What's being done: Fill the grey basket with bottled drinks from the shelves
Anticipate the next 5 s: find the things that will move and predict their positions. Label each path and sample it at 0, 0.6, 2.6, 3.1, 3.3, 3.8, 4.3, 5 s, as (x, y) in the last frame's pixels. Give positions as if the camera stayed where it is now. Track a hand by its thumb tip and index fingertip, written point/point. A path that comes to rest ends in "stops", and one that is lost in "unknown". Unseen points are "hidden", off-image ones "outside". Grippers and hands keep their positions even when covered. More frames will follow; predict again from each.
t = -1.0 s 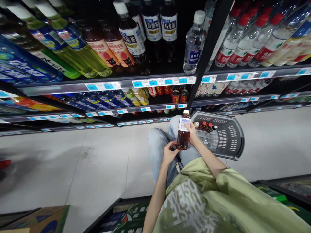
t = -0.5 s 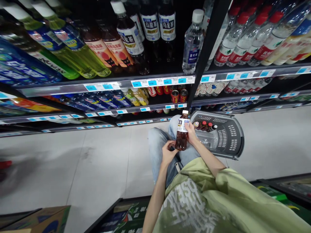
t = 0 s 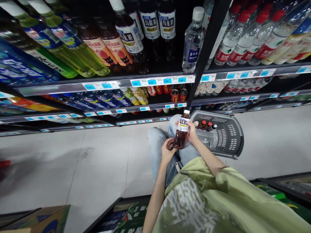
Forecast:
dark oolong tea bottle with white cap: (182, 130) (183, 131) (226, 131) (222, 129) (221, 129) (219, 127) stops
left hand: (178, 147)/(174, 139) (181, 151)/(176, 138) (179, 139)/(177, 137) (178, 138)/(176, 138) (179, 136)/(177, 137) (179, 136)/(177, 138) (178, 140)/(178, 140) (176, 143)/(178, 141)
right hand: (186, 121)/(184, 119) (187, 121)/(184, 119) (227, 131)/(228, 131) unknown

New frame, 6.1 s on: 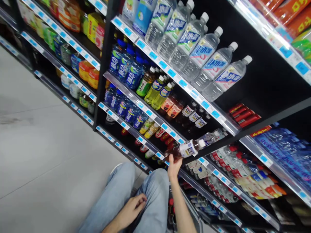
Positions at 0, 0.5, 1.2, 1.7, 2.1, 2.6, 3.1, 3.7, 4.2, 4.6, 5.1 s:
dark oolong tea bottle with white cap: (185, 150) (162, 174) (159, 173) (158, 173) (157, 181) (161, 180) (160, 182) (158, 183) (155, 186) stops
left hand: (146, 201)/(146, 203) (147, 189)/(148, 184) (145, 193)/(144, 185) (146, 195)/(144, 184) (149, 203)/(144, 186) (149, 200)/(147, 187) (151, 205)/(146, 190) (150, 194)/(149, 194) (152, 208)/(145, 195) (150, 197)/(152, 193) (151, 197)/(151, 193)
right hand: (170, 154)/(174, 152) (153, 182)/(154, 181) (150, 184)/(151, 182) (149, 184)/(151, 182) (149, 182)/(155, 179) (154, 180)/(156, 178) (158, 178)/(157, 177) (152, 180)/(154, 179) (152, 180)/(153, 179) (167, 177)/(152, 179) (163, 175)/(154, 177)

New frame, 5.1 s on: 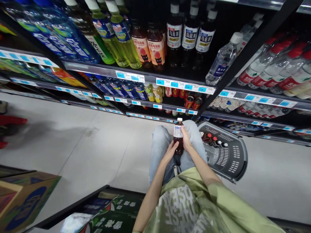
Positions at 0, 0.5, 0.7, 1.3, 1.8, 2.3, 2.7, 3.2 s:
dark oolong tea bottle with white cap: (178, 136) (179, 138) (179, 138) (179, 137) (180, 137) (179, 138) (179, 140) (190, 146)
left hand: (179, 142)/(180, 138) (179, 144)/(181, 139) (178, 143)/(180, 138) (178, 142)/(180, 138) (176, 142)/(180, 137) (180, 144)/(181, 140) (181, 147)/(181, 142) (189, 155)/(185, 145)
right hand: (181, 125)/(176, 128) (182, 125)/(173, 130) (183, 125)/(174, 129) (183, 125)/(174, 129) (183, 124)/(175, 128) (179, 127)/(179, 126) (176, 132)/(178, 129) (198, 139)/(199, 141)

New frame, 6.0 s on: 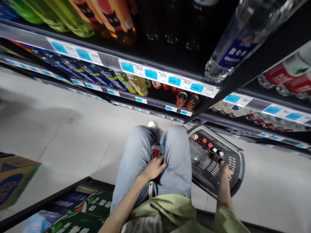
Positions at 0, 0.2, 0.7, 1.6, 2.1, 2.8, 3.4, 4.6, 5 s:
red drink can with yellow lettering: (181, 100) (181, 100) (181, 100) (179, 98) (163, 126) (151, 147) stops
left hand: (166, 161)/(166, 164) (167, 161)/(166, 164) (165, 161)/(167, 161) (164, 162)/(167, 162) (145, 148)/(151, 141) (152, 162)/(149, 143) (141, 153)/(159, 150) (140, 150)/(158, 154) (148, 153)/(155, 146)
right hand: (226, 159)/(227, 159) (229, 155)/(232, 158) (190, 119)/(194, 113) (173, 103)/(184, 92) (156, 128)/(169, 116) (151, 135)/(152, 135) (152, 135)/(152, 134) (149, 135)/(150, 137) (150, 135)/(151, 138)

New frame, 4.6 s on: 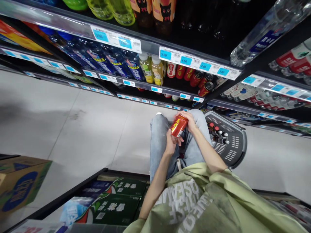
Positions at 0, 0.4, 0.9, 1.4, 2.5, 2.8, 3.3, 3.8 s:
red drink can with yellow lettering: (179, 126) (180, 126) (179, 127) (183, 128) (178, 130) (187, 136) (215, 132) (229, 141)
left hand: (169, 128)/(182, 132) (177, 129)/(178, 126) (185, 135)/(175, 125) (182, 133)/(182, 131) (168, 130)/(179, 134) (174, 130)/(182, 134) (190, 134)/(188, 136) (194, 135)/(187, 138)
right hand: (180, 113)/(178, 116) (180, 114)/(179, 117) (181, 113)/(179, 117) (185, 113)/(183, 117) (177, 123)/(175, 122) (188, 142)/(185, 132) (215, 136)/(214, 128) (228, 143)/(230, 141)

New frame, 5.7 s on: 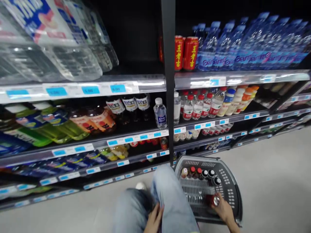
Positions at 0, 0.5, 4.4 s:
red drink can with yellow lettering: (212, 200) (212, 200) (201, 181)
left hand: (167, 209)/(163, 205) (165, 208)/(167, 210) unknown
right hand: (213, 204)/(213, 195) (213, 203)/(216, 195) (159, 151)/(165, 141)

